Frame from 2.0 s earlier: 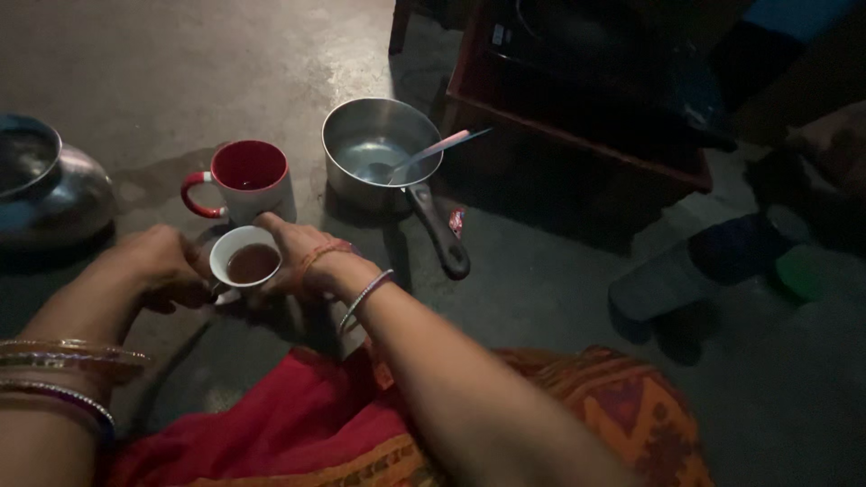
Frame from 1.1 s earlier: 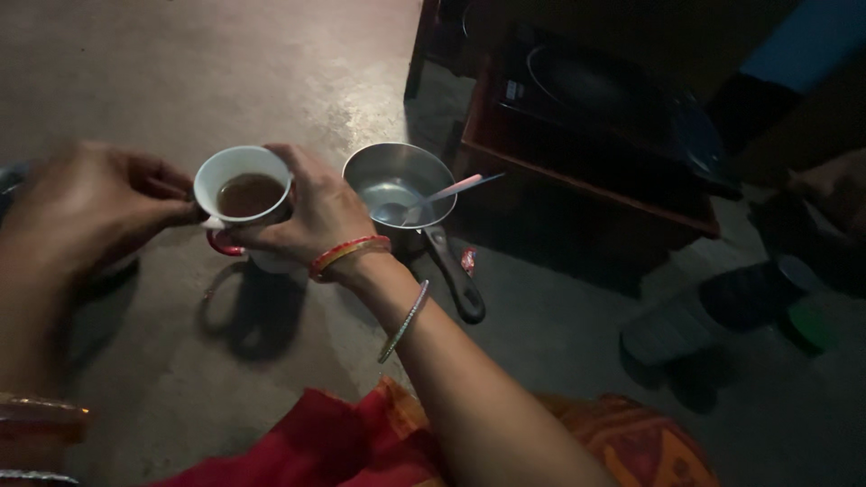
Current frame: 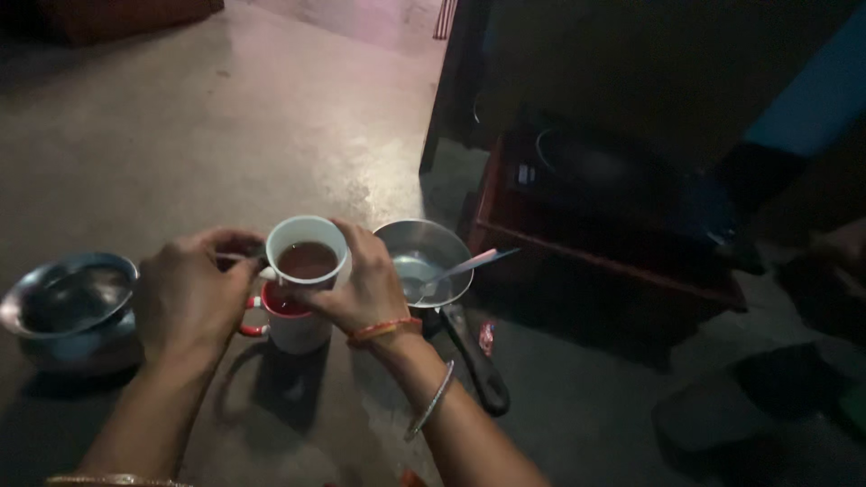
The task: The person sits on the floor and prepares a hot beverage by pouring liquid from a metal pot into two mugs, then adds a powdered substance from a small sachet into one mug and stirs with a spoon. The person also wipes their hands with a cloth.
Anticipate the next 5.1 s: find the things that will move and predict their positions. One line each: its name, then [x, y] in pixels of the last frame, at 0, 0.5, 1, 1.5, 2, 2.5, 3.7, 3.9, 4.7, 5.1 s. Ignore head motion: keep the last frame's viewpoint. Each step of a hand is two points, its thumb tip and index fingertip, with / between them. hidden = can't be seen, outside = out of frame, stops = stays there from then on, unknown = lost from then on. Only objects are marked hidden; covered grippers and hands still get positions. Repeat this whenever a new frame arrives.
small white and green cup: [307, 257] [318, 268] [316, 261] [297, 262] [292, 263] [297, 270] [270, 346] [275, 361] [278, 368] [276, 373]
left hand: [251, 258]/[258, 243] [270, 274]/[270, 257] [271, 273]/[272, 256] [259, 268]/[251, 253] [243, 271]/[243, 255] [255, 276]/[250, 265] [230, 385]/[219, 363] [235, 392]/[225, 375] [239, 386]/[236, 362] [248, 325]/[248, 291]
right hand: [286, 293]/[328, 221] [288, 309]/[324, 237] [295, 308]/[326, 233] [283, 310]/[322, 230] [270, 308]/[320, 236] [275, 319]/[320, 246] [272, 396]/[286, 313] [276, 404]/[278, 329] [262, 412]/[294, 341] [321, 320]/[330, 291]

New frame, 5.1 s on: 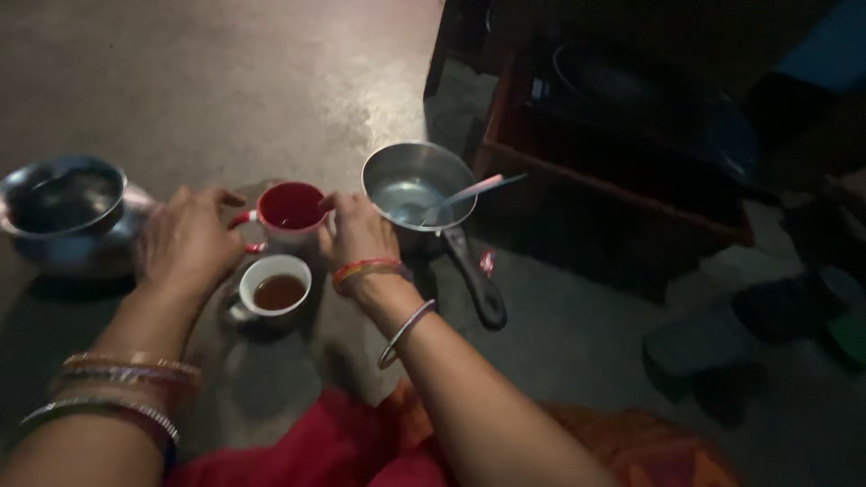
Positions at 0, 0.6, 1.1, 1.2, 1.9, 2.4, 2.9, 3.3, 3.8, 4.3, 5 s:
small white and green cup: [276, 292] [276, 292] [276, 292] [276, 292] [276, 292] [272, 286] [255, 236] [246, 225] stops
red and white mug: [292, 218] [275, 198] [244, 152] [245, 153] [252, 164] stops
left hand: [241, 240]/[239, 205] [231, 211]/[232, 198] [193, 159]/[200, 147] [193, 158]/[201, 146] [170, 198]/[181, 178] [229, 329]/[237, 289] [212, 241]/[215, 221] [207, 227]/[211, 201] [205, 235]/[192, 194] [229, 193]/[247, 171] [434, 248]/[441, 264]
right hand: [316, 238]/[325, 210] [292, 240]/[307, 178] [258, 186]/[278, 130] [258, 187]/[275, 129] [299, 199]/[314, 144] [281, 320]/[268, 236] [252, 263]/[262, 202] [235, 246]/[262, 196] [232, 255]/[270, 186] [363, 196]/[367, 174] [427, 219]/[467, 217]

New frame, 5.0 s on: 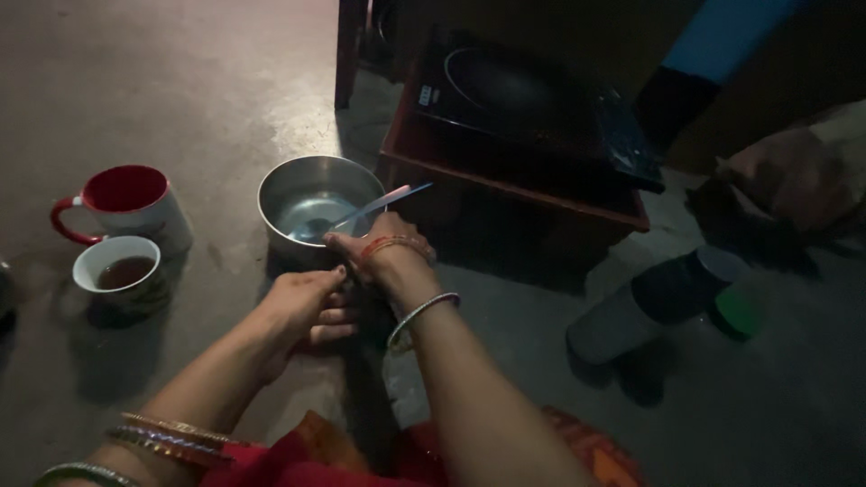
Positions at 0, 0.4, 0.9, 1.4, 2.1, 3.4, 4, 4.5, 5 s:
steel saucepan with black handle: [322, 210] [312, 207] [259, 192] [243, 185] [240, 177] stops
small red coffee sachet: [399, 272] [399, 272] [399, 272] [399, 272] hidden [197, 183] [188, 211] [173, 202] [175, 214]
left hand: [340, 272]/[352, 287] [335, 283]/[338, 288] [273, 263]/[280, 264] [261, 238]/[252, 217] [365, 276]/[384, 255] [177, 191]/[180, 183] [153, 202]/[156, 197] [162, 206]/[154, 194] [153, 218]/[148, 204]
right hand: [329, 243]/[377, 235] [307, 254]/[350, 226] [260, 238]/[280, 239] [290, 220]/[297, 221] [392, 260]/[397, 251] [200, 180]/[199, 175] [183, 195]/[195, 192] [173, 208]/[189, 204] [191, 226]/[189, 215]

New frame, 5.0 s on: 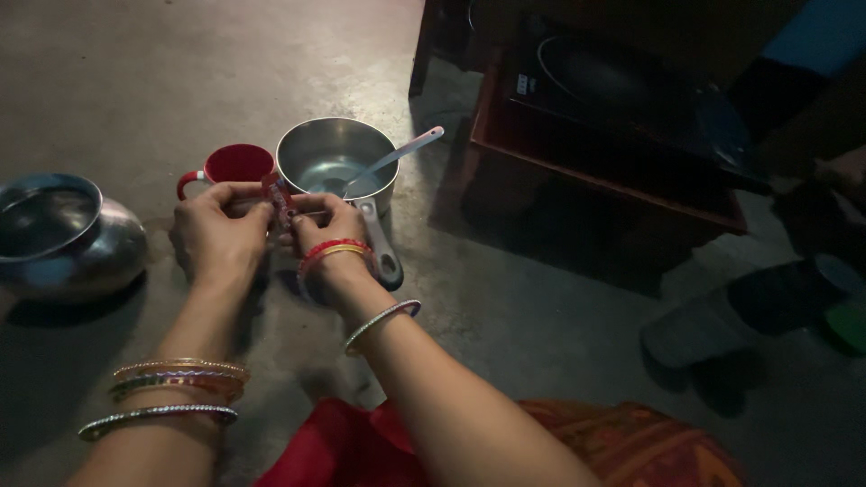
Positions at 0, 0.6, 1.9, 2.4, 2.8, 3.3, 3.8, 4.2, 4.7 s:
small red coffee sachet: [279, 202] [275, 257] [212, 145] [219, 149] [238, 154] [235, 172] [236, 175] [236, 190] [243, 208]
left hand: [267, 206]/[262, 192] [263, 247]/[258, 239] [179, 146]/[179, 152] [190, 141]/[192, 154] [205, 152]/[214, 149] [191, 156]/[207, 153] [217, 168]/[209, 168] [216, 183]/[207, 169] [214, 205]/[213, 187]
right hand: [295, 215]/[292, 204] [287, 271]/[289, 266] [263, 159]/[255, 154] [240, 176]/[244, 156] [253, 179]/[251, 170] [258, 191]/[249, 180] [259, 196]/[261, 181] [261, 201]/[261, 191] [273, 213]/[271, 201]

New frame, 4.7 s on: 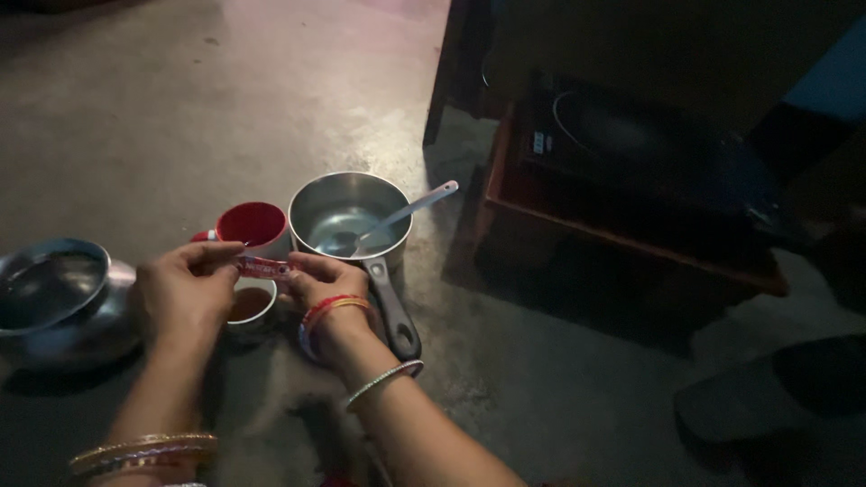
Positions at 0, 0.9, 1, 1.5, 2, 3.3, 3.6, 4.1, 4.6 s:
small red coffee sachet: [262, 268] [267, 282] [273, 280] [276, 271] [271, 275] [297, 307] [298, 326] [292, 325] [288, 317]
left hand: [234, 266]/[235, 248] [251, 271]/[247, 245] [261, 274]/[257, 239] [264, 265]/[262, 233] [254, 264]/[255, 251] [293, 312]/[297, 296] [281, 333]/[291, 312] [280, 319]/[290, 303] [275, 314]/[282, 294]
right hand: [292, 271]/[290, 258] [276, 291]/[276, 277] [279, 296]/[280, 288] [284, 289]/[286, 276] [284, 268]/[279, 258] [310, 306]/[306, 301] [305, 327]/[300, 319] [306, 319]/[299, 313] [292, 334]/[293, 318]

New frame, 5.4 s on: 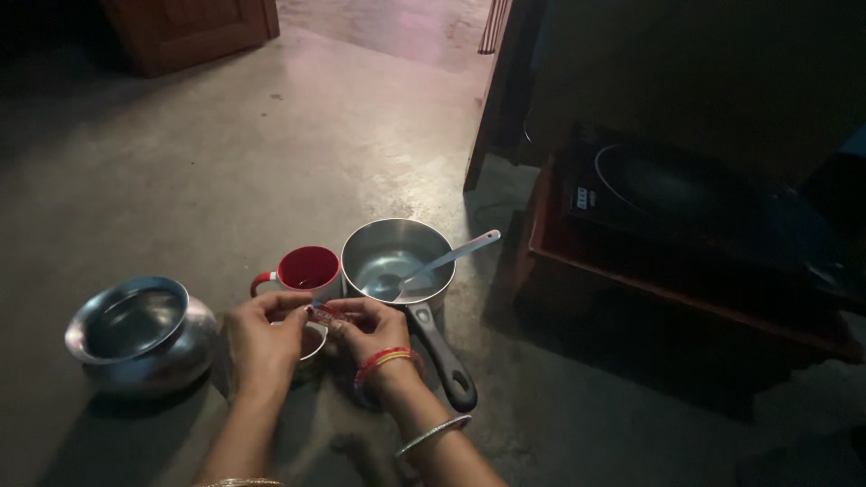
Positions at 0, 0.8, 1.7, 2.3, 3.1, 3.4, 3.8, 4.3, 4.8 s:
small red coffee sachet: [325, 314] [312, 311] [298, 301] [301, 310] [302, 315] [310, 309] [312, 291] [313, 307] [321, 295]
left hand: [305, 302]/[308, 288] [295, 310]/[298, 291] [282, 293]/[279, 267] [286, 315]/[290, 287] [286, 316]/[288, 294] [288, 305]/[292, 284] [299, 287]/[292, 264] [304, 289]/[298, 283] [308, 300]/[306, 296]
right hand: [333, 322]/[329, 303] [338, 322]/[324, 305] [314, 311]/[307, 290] [321, 315]/[313, 300] [327, 320]/[316, 305] [320, 320]/[321, 306] [317, 303]/[315, 293] [321, 310]/[323, 293] [329, 289]/[327, 284]

